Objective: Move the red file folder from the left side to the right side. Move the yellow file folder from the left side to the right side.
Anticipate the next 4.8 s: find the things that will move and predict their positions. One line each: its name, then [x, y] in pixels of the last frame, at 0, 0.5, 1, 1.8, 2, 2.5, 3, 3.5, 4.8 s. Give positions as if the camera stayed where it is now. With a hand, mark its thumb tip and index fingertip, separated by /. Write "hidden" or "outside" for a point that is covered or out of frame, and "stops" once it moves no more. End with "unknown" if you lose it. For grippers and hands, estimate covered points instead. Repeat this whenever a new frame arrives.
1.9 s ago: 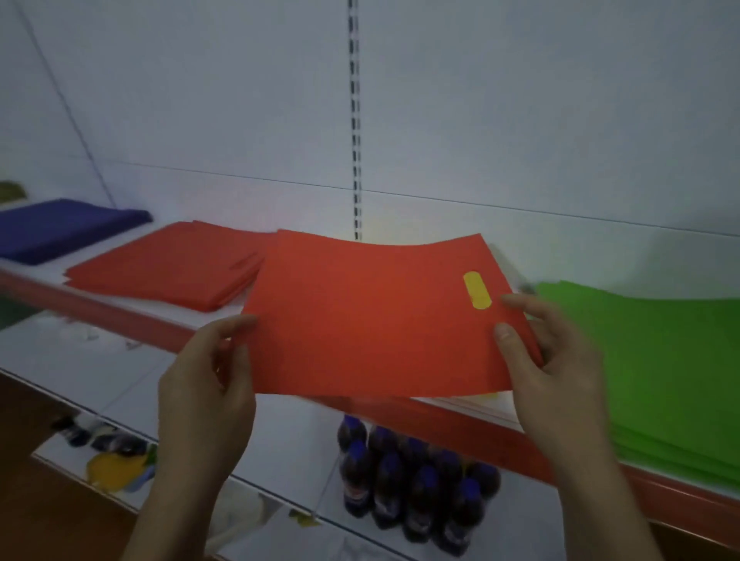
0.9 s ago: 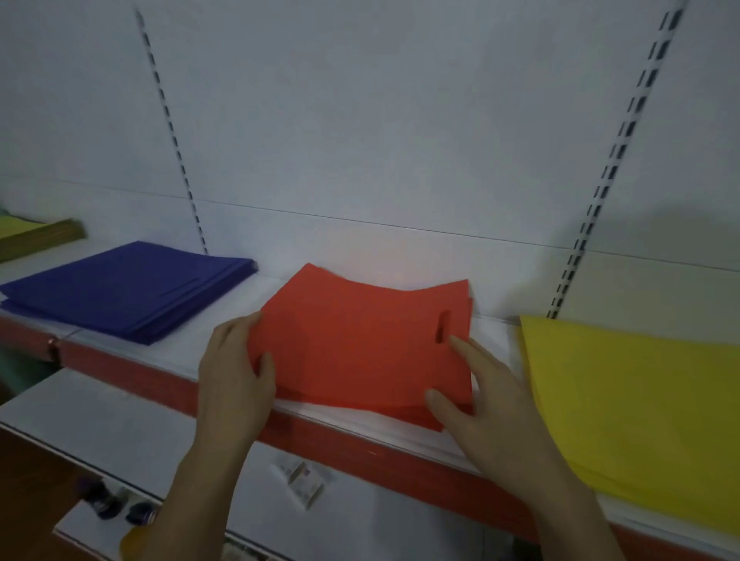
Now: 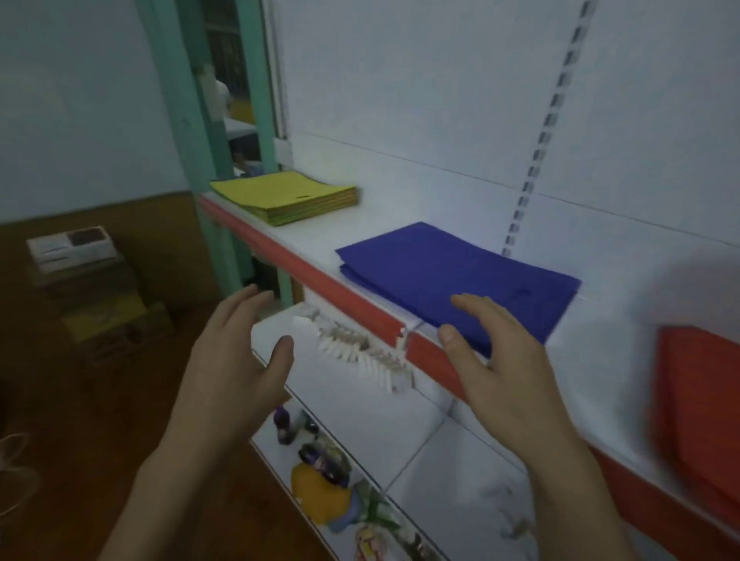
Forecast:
yellow file folder with cut-out handle: [281, 189] [281, 189] [281, 189] [286, 199] [287, 202] [283, 182] [298, 184] [271, 183] [362, 160]
blue file folder with cut-out handle: hidden hidden [236, 159] [236, 159] [236, 159] [237, 200] [263, 212] [239, 217] [332, 245]
yellow file folder with cut-out handle: hidden hidden hidden hidden hidden [245, 222] [259, 220] [242, 225] [320, 188]
left hand: [293, 335]/[275, 288] [113, 276]/[101, 247] [139, 214]/[135, 196] [252, 185]/[257, 181] [253, 190]/[258, 180] [254, 162]/[262, 149] [268, 164]/[276, 156] [239, 168]/[237, 161] [315, 149]/[313, 150]
right hand: [446, 326]/[454, 290] [200, 242]/[214, 223] [219, 179]/[222, 166] [300, 191]/[328, 179] [303, 194]/[325, 190] [308, 193]/[314, 184] [330, 191]/[333, 183] [303, 189]/[306, 178] [404, 207]/[411, 194]

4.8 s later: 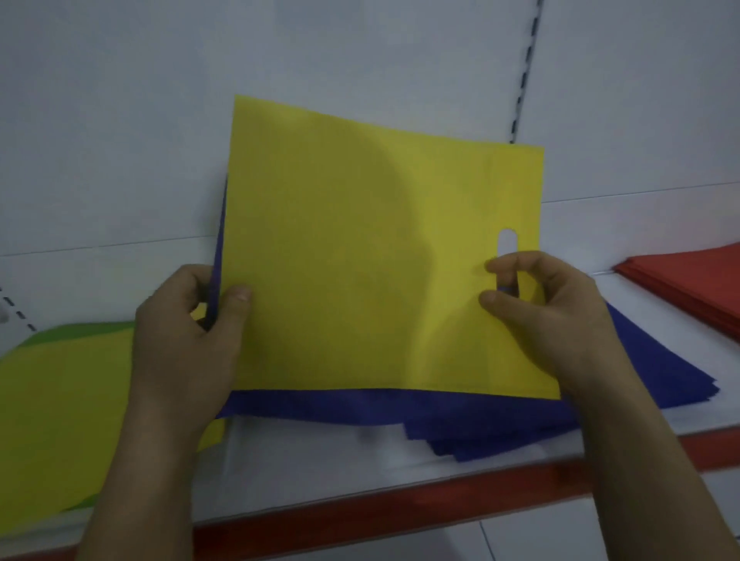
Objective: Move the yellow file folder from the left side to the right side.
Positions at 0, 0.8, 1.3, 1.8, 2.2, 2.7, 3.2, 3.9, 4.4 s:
yellow file folder with cut-out handle: [382, 260] [526, 300] outside outside outside outside outside outside outside
blue file folder with cut-out handle: [324, 405] [452, 327] stops
left hand: [243, 282]/[250, 286] [424, 309]/[419, 310] [643, 308]/[685, 286] outside outside outside outside outside outside
right hand: [483, 296]/[489, 273] [626, 298]/[618, 282] outside outside outside outside outside outside outside

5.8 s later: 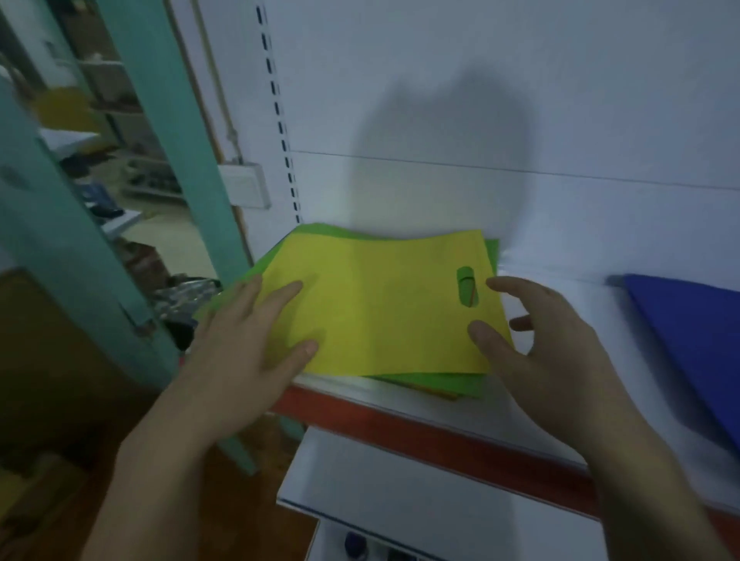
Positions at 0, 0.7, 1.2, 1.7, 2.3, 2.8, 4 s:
yellow file folder with cut-out handle: [382, 303] [406, 299] [423, 290] [612, 329] hidden hidden hidden
green file folder with cut-out handle: [434, 382] [396, 372] [407, 382] [559, 447] outside outside hidden
left hand: [318, 339]/[304, 280] [310, 308]/[310, 267] [306, 275]/[305, 238] [463, 302]/[479, 276] outside unknown
right hand: [472, 326]/[483, 282] [480, 325]/[488, 305] [517, 320]/[532, 297] outside unknown

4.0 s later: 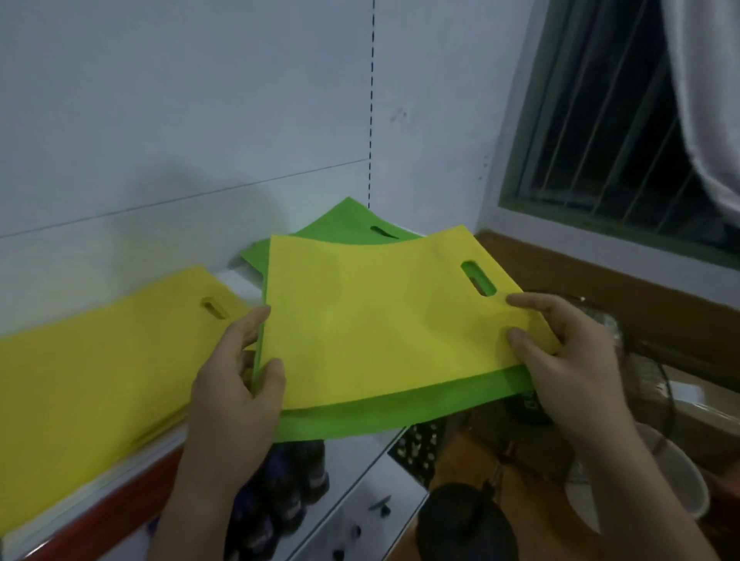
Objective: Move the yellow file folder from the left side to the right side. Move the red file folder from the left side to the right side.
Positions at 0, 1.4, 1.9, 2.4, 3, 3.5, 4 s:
yellow file folder with cut-out handle: [387, 318] [327, 267] [215, 321] [141, 371] [160, 319] stops
green file folder with cut-out handle: [393, 411] [330, 337] [362, 264] stops
left hand: [279, 359]/[276, 309] [306, 270]/[295, 254] [132, 370]/[148, 350] outside outside unknown
right hand: [510, 329]/[506, 301] [417, 232]/[414, 224] [327, 253]/[323, 245] [241, 322]/[234, 312] [52, 427]/[28, 408] unknown

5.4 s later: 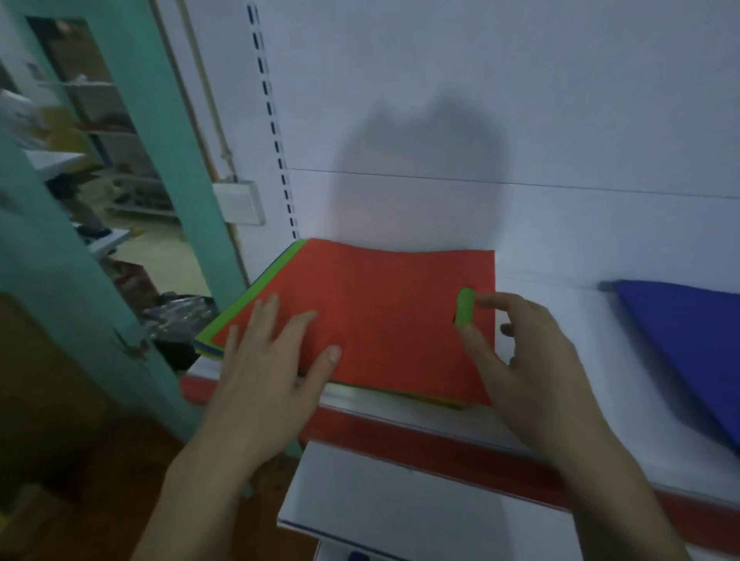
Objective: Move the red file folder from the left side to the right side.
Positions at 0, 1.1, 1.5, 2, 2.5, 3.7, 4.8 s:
red file folder with cut-out handle: [382, 318] [411, 320] [418, 308] [690, 353] hidden hidden hidden
green file folder with cut-out handle: [254, 289] [385, 387] [383, 384] [684, 537] hidden hidden hidden
left hand: [334, 344]/[317, 307] [324, 324]/[317, 286] [320, 306]/[322, 268] [514, 324]/[523, 323] outside unknown
right hand: [464, 324]/[473, 299] [495, 354]/[495, 326] [512, 348]/[515, 320] outside unknown

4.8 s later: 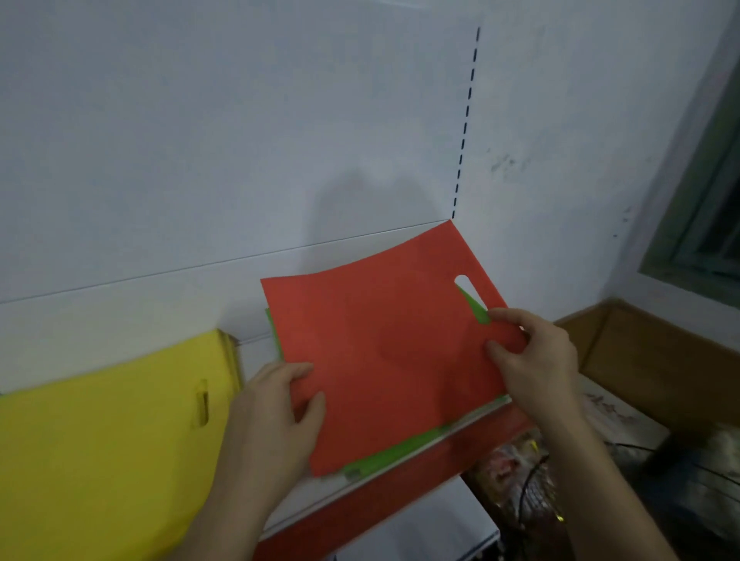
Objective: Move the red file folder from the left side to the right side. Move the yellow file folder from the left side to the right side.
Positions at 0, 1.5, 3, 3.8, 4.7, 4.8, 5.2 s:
red file folder with cut-out handle: [387, 341] outside hidden hidden hidden hidden hidden
right hand: [491, 343]/[487, 311] outside unknown

